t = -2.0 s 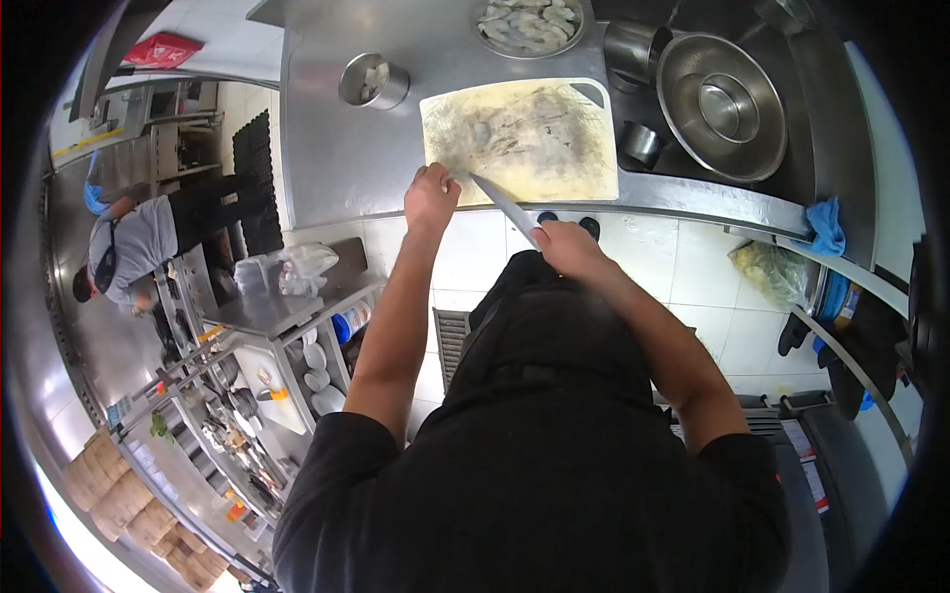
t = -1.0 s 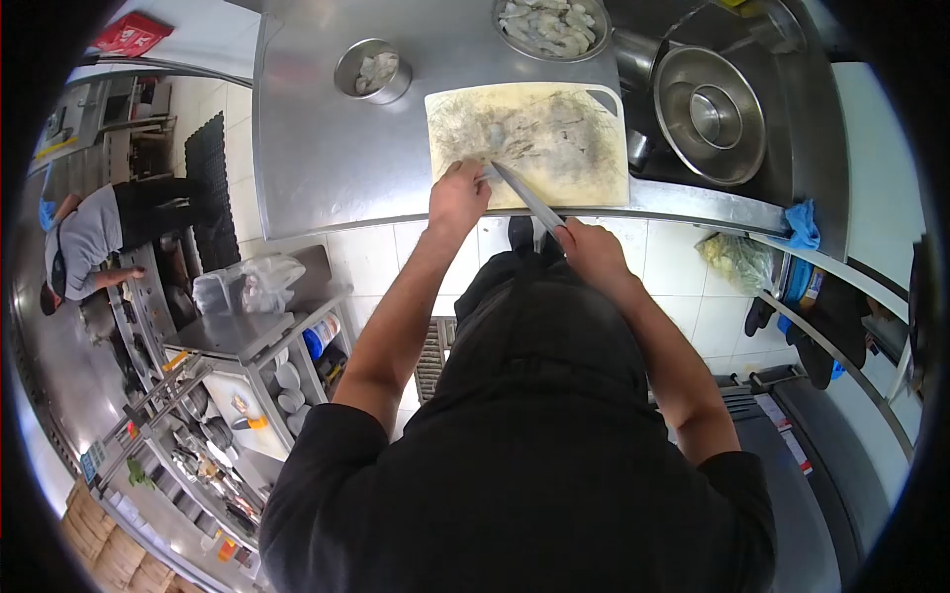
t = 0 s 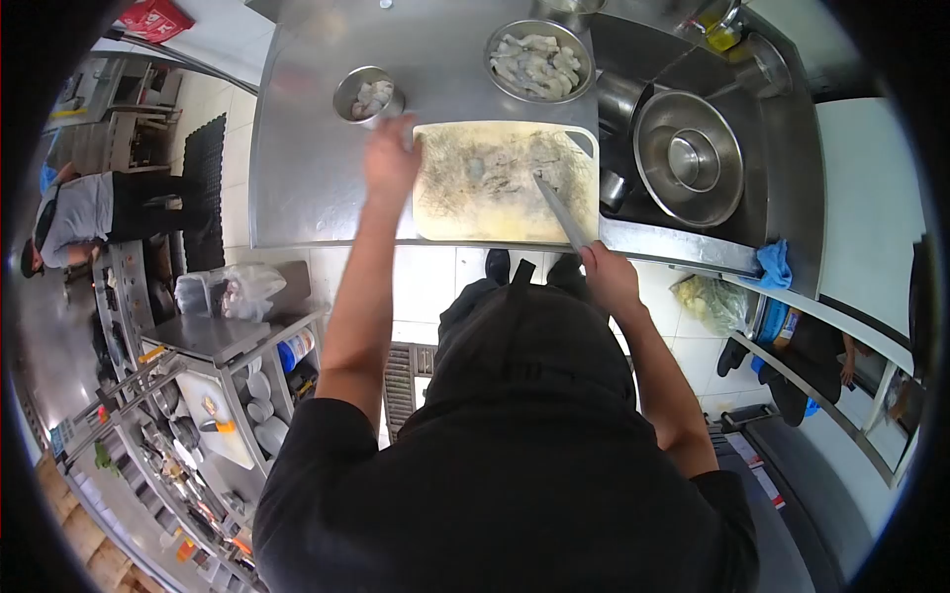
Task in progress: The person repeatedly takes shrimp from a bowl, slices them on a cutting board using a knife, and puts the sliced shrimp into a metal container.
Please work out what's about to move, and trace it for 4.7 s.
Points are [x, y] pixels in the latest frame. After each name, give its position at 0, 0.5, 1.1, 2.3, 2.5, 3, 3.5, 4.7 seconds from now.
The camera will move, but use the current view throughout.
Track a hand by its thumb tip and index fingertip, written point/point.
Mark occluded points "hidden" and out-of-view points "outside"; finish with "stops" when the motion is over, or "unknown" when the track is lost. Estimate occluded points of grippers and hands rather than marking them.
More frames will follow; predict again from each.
chef's knife with yellow handle: [568, 224] [509, 183] [517, 232] [528, 222] [528, 219] [536, 220] [568, 206] [597, 231]
raw shrimp piece: [475, 168] [476, 168] [473, 170] [476, 177] [479, 179] [479, 180] [382, 98] hidden
left hand: [417, 138]/[412, 118] [474, 172]/[468, 162] [472, 172]/[463, 166] [468, 188]/[465, 177] [471, 190]/[469, 180] [471, 192]/[470, 181] [392, 129]/[387, 120] [539, 59]/[520, 48]
right hand: [584, 248]/[594, 256] [521, 191]/[528, 200] [529, 249]/[536, 257] [541, 243]/[547, 248] [542, 241]/[550, 245] [547, 239]/[557, 238] [580, 230]/[588, 234] [620, 257]/[625, 265]

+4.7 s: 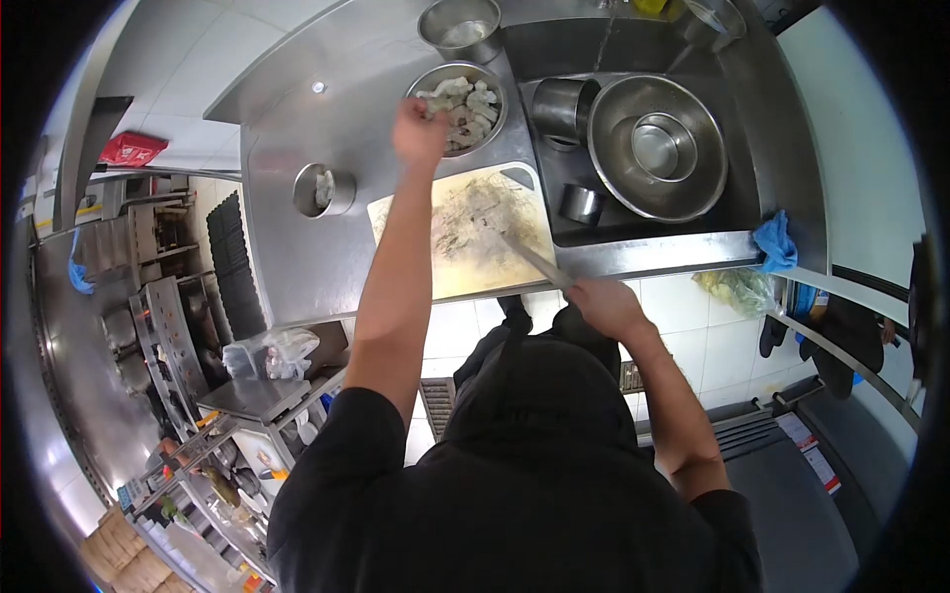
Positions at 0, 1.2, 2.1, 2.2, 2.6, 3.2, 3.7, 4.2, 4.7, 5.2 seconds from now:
chef's knife with yellow handle: [545, 268] [454, 244] [441, 251] [447, 258] [439, 261] [438, 271] [450, 291] [454, 278] [463, 267] [488, 276]
raw peeled shrimp: [435, 107] [410, 233] [412, 243] [412, 243] [410, 244] [409, 247] [408, 248] [409, 245] [406, 250] [325, 212]
left hand: [445, 112]/[425, 107] [416, 245]/[411, 235] [408, 250]/[406, 245] [408, 250]/[406, 245] [408, 251]/[406, 245] [410, 255]/[403, 250] [409, 257]/[402, 255] [404, 255]/[401, 243] [400, 258]/[402, 250] [327, 223]/[319, 207]
right hand: [572, 290]/[583, 295] [480, 259]/[482, 253] [452, 259]/[471, 266] [456, 270]/[474, 277] [447, 273]/[464, 279] [444, 280]/[460, 283] [459, 308]/[477, 310] [467, 293]/[485, 291] [478, 283]/[494, 281] [504, 298]/[519, 297]

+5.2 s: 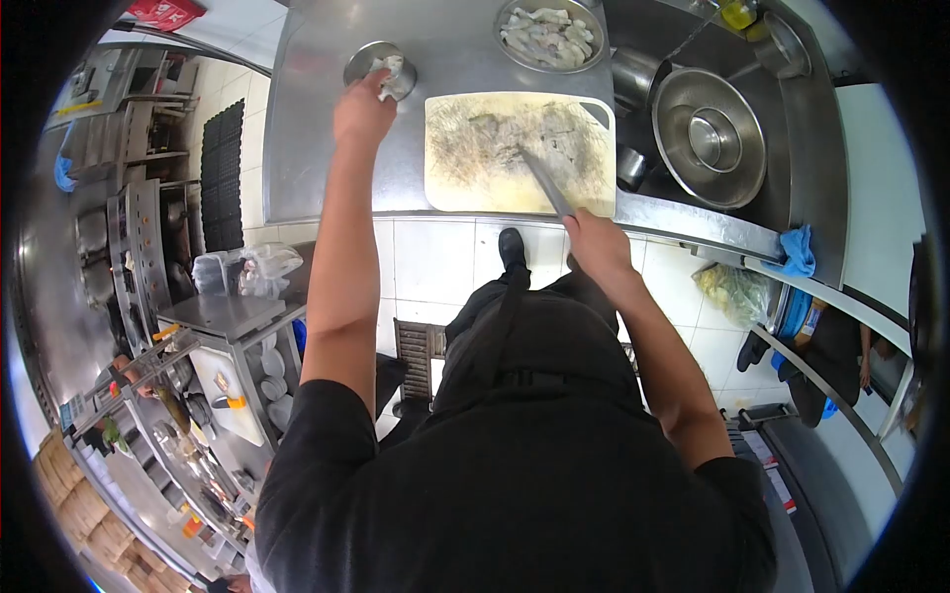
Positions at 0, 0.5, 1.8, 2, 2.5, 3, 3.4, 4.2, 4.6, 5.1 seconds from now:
chef's knife with yellow handle: [554, 194] [570, 171] [538, 163] [539, 162] [577, 93] [605, 78] [582, 177] [601, 189] [620, 188] [625, 178]
raw shrimp piece: [484, 125] [494, 126] [491, 130] [472, 129] [377, 71] hidden hidden hidden hidden hidden
raw peeled shrimp: hidden hidden hidden hidden hidden hidden hidden [541, 40] [516, 23] [384, 63]
left hand: [390, 94]/[384, 77] [498, 134]/[491, 119] [494, 138]/[486, 125] [481, 132]/[471, 120] [372, 73]/[362, 64] [423, 97]/[428, 88] [420, 98]/[417, 84] [532, 50]/[536, 43] [515, 33]/[504, 27] [376, 54]/[378, 51]
right hand: [568, 219]/[580, 225] [587, 201]/[596, 193] [561, 194]/[560, 188] [564, 198]/[563, 193] [606, 137]/[608, 127] [613, 106]/[619, 113] [596, 210]/[605, 212] [614, 221]/[624, 223] [633, 221]/[641, 221] [641, 219]/[651, 221]

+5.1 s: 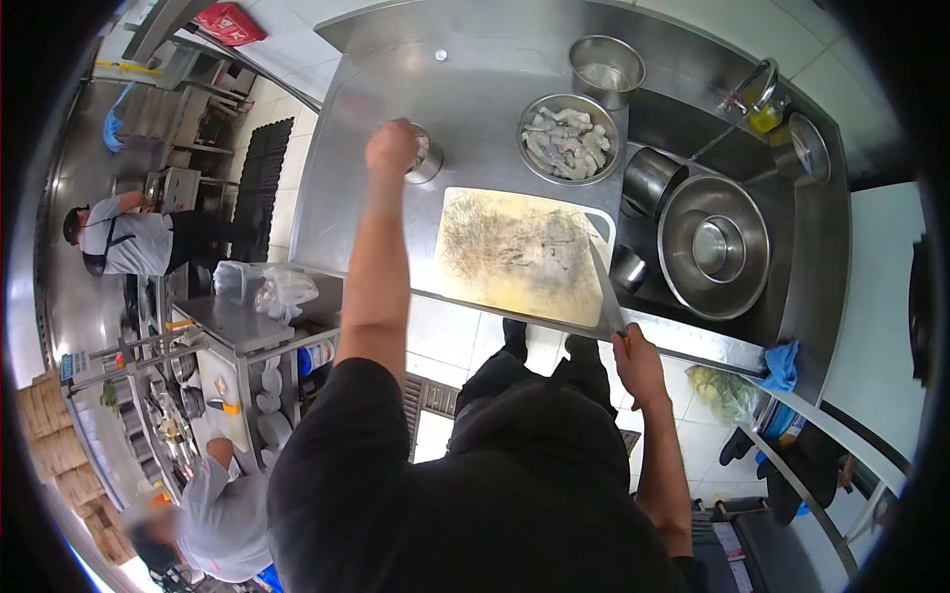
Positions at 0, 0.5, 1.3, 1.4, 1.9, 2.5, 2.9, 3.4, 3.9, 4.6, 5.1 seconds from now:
chef's knife with yellow handle: [609, 296] [592, 295] [552, 279] [545, 269] [525, 264] [521, 286] [529, 301] [546, 282] [537, 289] [570, 299] [587, 305]
raw peeled shrimp: [414, 147] [413, 147] [483, 225] [478, 223] [494, 230] [495, 232] [495, 229] [490, 235] [480, 226] hidden hidden
left hand: [408, 137]/[410, 132] [407, 151]/[409, 144] [483, 226]/[473, 226] [486, 222]/[482, 212] [493, 231]/[492, 225] [491, 233]/[485, 227] [490, 231]/[487, 220] [496, 235]/[490, 228] [484, 227]/[476, 225] [502, 143]/[499, 132] [543, 145]/[538, 130]
right hand: [615, 337]/[626, 339] [597, 331]/[610, 332] [564, 295]/[572, 299] [556, 284]/[564, 289] [533, 280]/[541, 284] [526, 307]/[536, 312] [537, 323]/[548, 328] [550, 305]/[559, 308] [544, 311]/[554, 316] [579, 325]/[588, 329] [599, 334]/[607, 335]

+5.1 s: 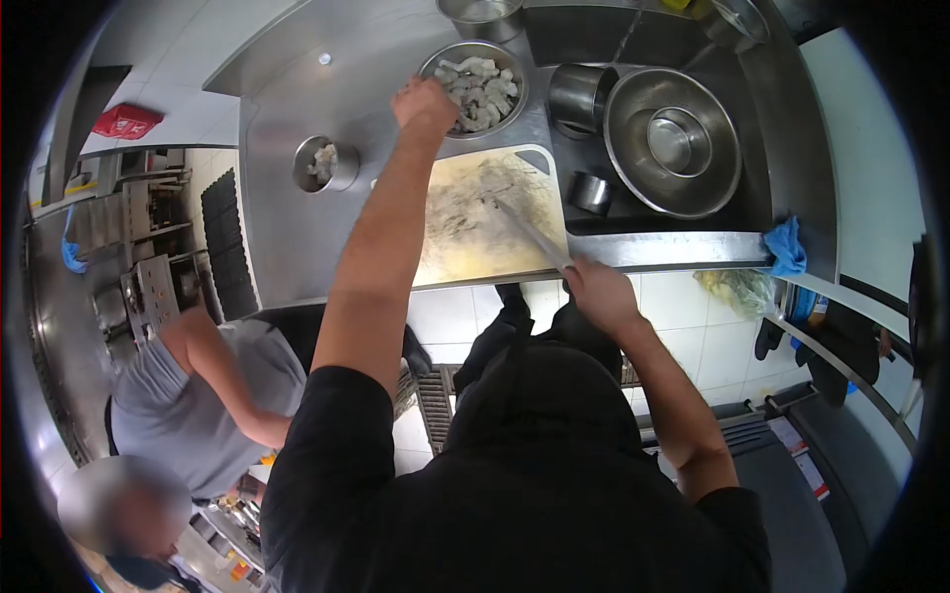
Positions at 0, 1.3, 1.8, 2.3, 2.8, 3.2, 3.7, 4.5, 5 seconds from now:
chef's knife with yellow handle: [546, 246] [467, 223] [480, 234] [461, 245] [459, 252] [457, 266] [472, 278] [471, 276] [514, 249]
raw peeled shrimp: [450, 98] [418, 209] [417, 216] [418, 216] [418, 218] [416, 222] [406, 222] [404, 235] [319, 168]
left hand: [445, 103]/[435, 90] [422, 221]/[418, 214] [416, 223]/[413, 218] [412, 221]/[414, 219] [416, 226]/[412, 222] [412, 229]/[414, 226] [408, 229]/[409, 216] [399, 239]/[397, 232] [314, 183]/[311, 171]
right hand: [569, 273]/[580, 271] [495, 240]/[496, 235] [504, 247]/[515, 249] [471, 255]/[487, 267] [469, 263]/[482, 270] [469, 283]/[480, 295] [489, 295]/[500, 300] [484, 290]/[496, 304] [530, 271]/[541, 278]

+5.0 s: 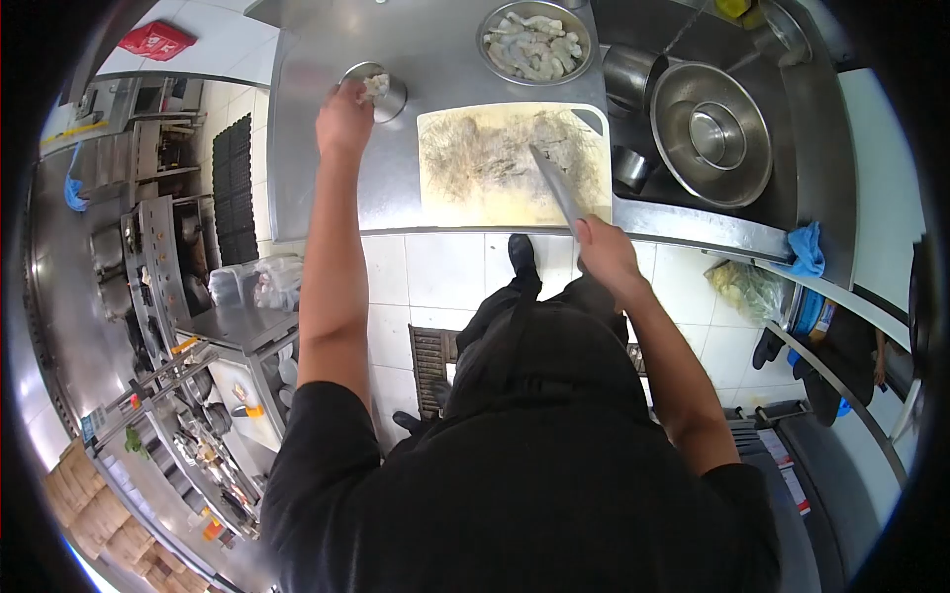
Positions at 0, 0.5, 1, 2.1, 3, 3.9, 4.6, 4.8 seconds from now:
chef's knife with yellow handle: [564, 199] [530, 153] [510, 157] [571, 210] [588, 220] [534, 183] [547, 186] [534, 182]
raw shrimp piece: [466, 129] [472, 124] [468, 129] [415, 100] hidden hidden hidden hidden
raw peeled shrimp: hidden hidden hidden hidden [562, 45] [481, 139] [478, 149] [473, 152]
left hand: [365, 101]/[363, 89] [468, 126]/[466, 122] [468, 129]/[463, 124] [407, 107]/[403, 99] [574, 53]/[548, 52] [476, 160]/[471, 149] [474, 162]/[464, 154] [467, 160]/[465, 152]
right hand: [580, 222]/[586, 232] [545, 167]/[555, 176] [521, 168]/[533, 177] [588, 233]/[595, 243] [607, 237]/[615, 250] [560, 215]/[564, 202] [574, 213]/[580, 210] [553, 197]/[566, 203]

